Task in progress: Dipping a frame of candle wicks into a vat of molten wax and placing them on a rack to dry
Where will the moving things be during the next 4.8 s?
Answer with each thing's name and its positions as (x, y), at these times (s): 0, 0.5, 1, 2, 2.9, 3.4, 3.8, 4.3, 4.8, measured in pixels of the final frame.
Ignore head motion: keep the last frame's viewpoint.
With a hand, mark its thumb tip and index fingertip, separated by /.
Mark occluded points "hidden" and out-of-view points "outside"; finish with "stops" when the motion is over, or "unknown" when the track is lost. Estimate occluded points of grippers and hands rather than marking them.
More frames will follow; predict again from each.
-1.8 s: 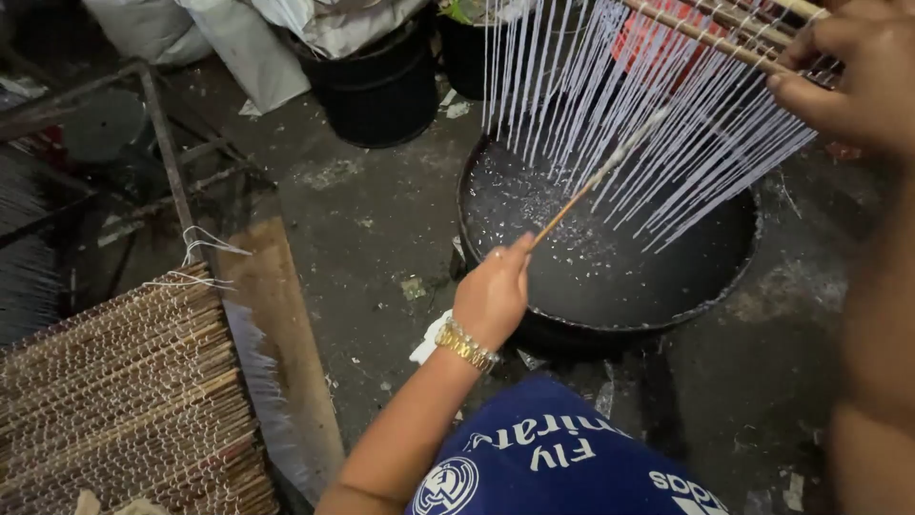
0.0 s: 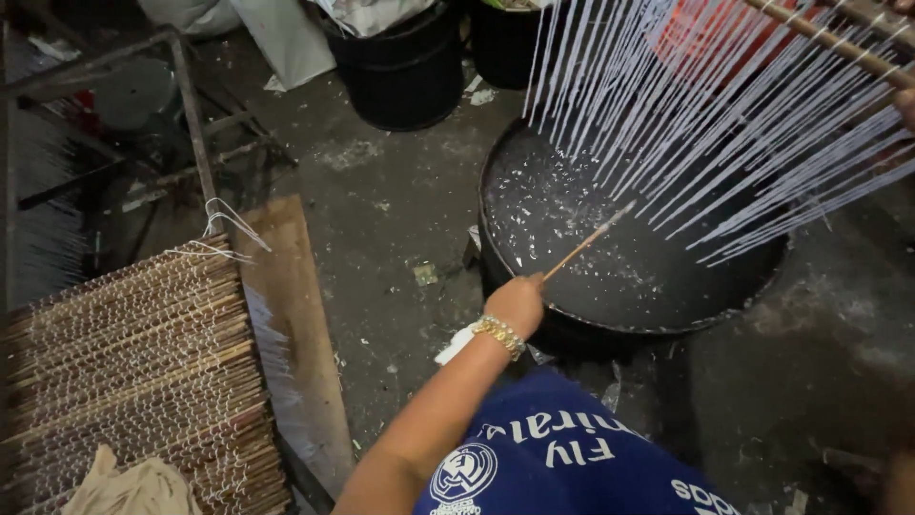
wax-coated wooden stick: (569, 257) (598, 195) (559, 262) (628, 270) (689, 216) (616, 273) (621, 237) (739, 172) (754, 168)
bunch of rods with hanging white wicks: hidden hidden hidden (756, 86) (760, 83) (756, 87) (758, 66) (761, 73) (751, 76)
left hand: (536, 292)/(539, 284) (535, 263)/(541, 235) (515, 299)/(525, 293) (574, 302)/(583, 284) (616, 267)/(630, 233) (562, 307)/(573, 290) (538, 287)/(555, 261) (619, 220)/(649, 186) (657, 196)/(663, 207)

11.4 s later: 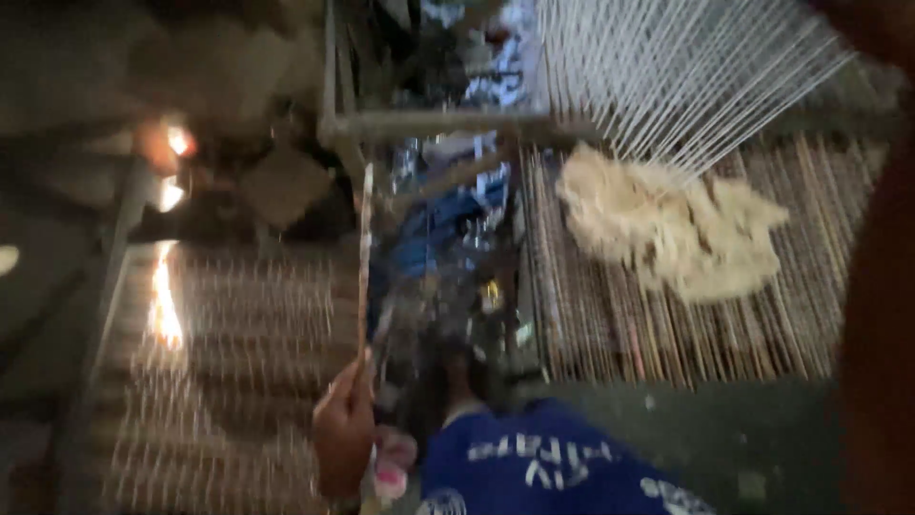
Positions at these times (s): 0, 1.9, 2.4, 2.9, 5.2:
wax-coated wooden stick: (363, 293) hidden hidden (414, 280) outside
bunch of rods with hanging white wicks: (679, 57) (531, 41) (538, 54) (534, 52) hidden
right hand: outside/(818, 4) (524, 92)/(532, 97) (533, 107)/(537, 109) (533, 99)/(540, 102) outside

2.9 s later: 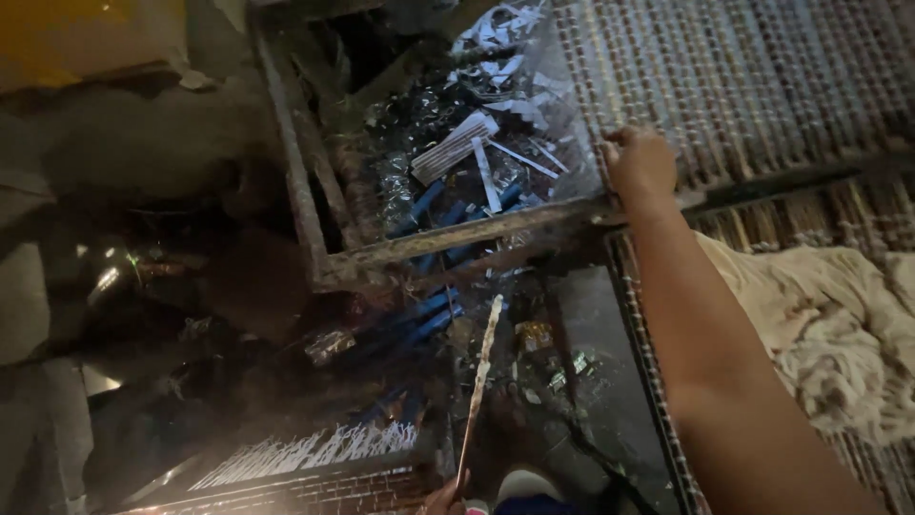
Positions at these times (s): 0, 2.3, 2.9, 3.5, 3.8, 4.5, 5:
wax-coated wooden stick: (476, 401) outside outside outside outside outside outside
left hand: (458, 504)/(470, 470) outside outside outside outside outside outside
right hand: (606, 145)/(612, 143) outside outside outside outside outside outside

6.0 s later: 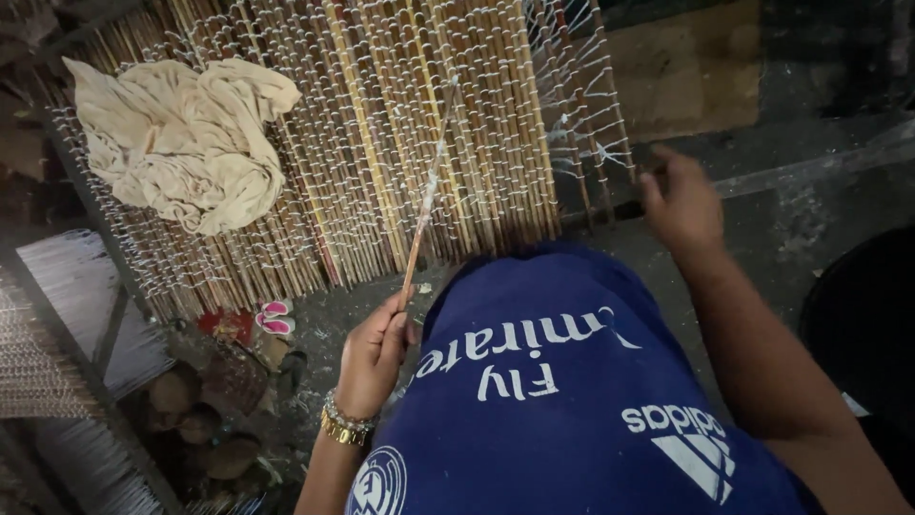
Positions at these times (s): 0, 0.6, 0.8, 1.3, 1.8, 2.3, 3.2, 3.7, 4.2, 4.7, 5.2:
wax-coated wooden stick: (425, 215) (419, 216) (408, 203) (257, 221) (238, 204) (290, 164) (356, 148) (357, 165) (393, 146) (346, 161) (297, 211)
bunch of rods with tangled white wicks: (586, 100) (586, 100) (586, 100) (586, 100) (569, 81) (563, 69) (561, 59) (575, 60) (575, 56) (575, 56) (577, 71)
left hand: (398, 316)/(412, 288) (394, 320)/(407, 291) (395, 307)/(408, 278) (374, 276)/(386, 247) (341, 285)/(347, 254) (354, 265)/(365, 243) (381, 235)/(395, 221) (381, 245)/(390, 234) (401, 242)/(413, 226) (378, 279)/(393, 249) (359, 315)/(369, 286)
right hand: (642, 179)/(655, 158) (639, 171)/(644, 162) (611, 190)/(616, 178) (567, 273)/(568, 265) (626, 258)/(624, 222) (597, 173)/(591, 164) (588, 211)/(590, 198) (582, 233)/(584, 227) (573, 288)/(569, 264) (639, 191)/(624, 176) (618, 113)/(606, 73)

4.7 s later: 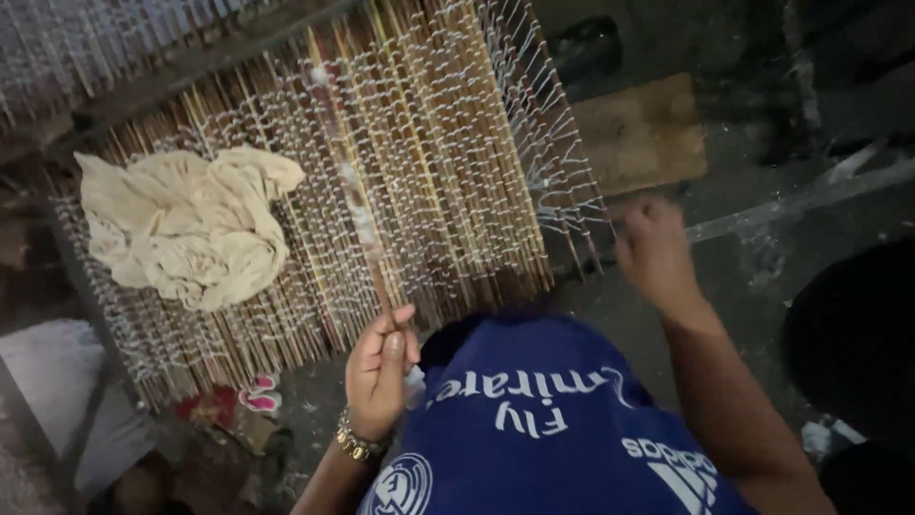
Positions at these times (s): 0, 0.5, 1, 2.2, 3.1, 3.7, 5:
wax-coated wooden stick: (363, 229) (317, 277) (317, 281) (300, 296) (309, 286) (311, 284) (270, 337)
bunch of rods with tangled white wicks: (550, 129) (553, 139) (554, 144) (557, 148) (553, 148) (556, 147) (547, 129)
left hand: (397, 336)/(408, 306) (379, 372)/(386, 344) (383, 374)/(390, 344) (372, 390)/(379, 359) (377, 382)/(384, 352) (380, 381)/(387, 351) (350, 420)/(356, 387)
right hand: (623, 238)/(608, 225) (594, 172)/(581, 140) (609, 189)/(583, 167) (551, 176)/(563, 171) (578, 190)/(567, 174) (618, 192)/(598, 161) (562, 122)/(530, 85)

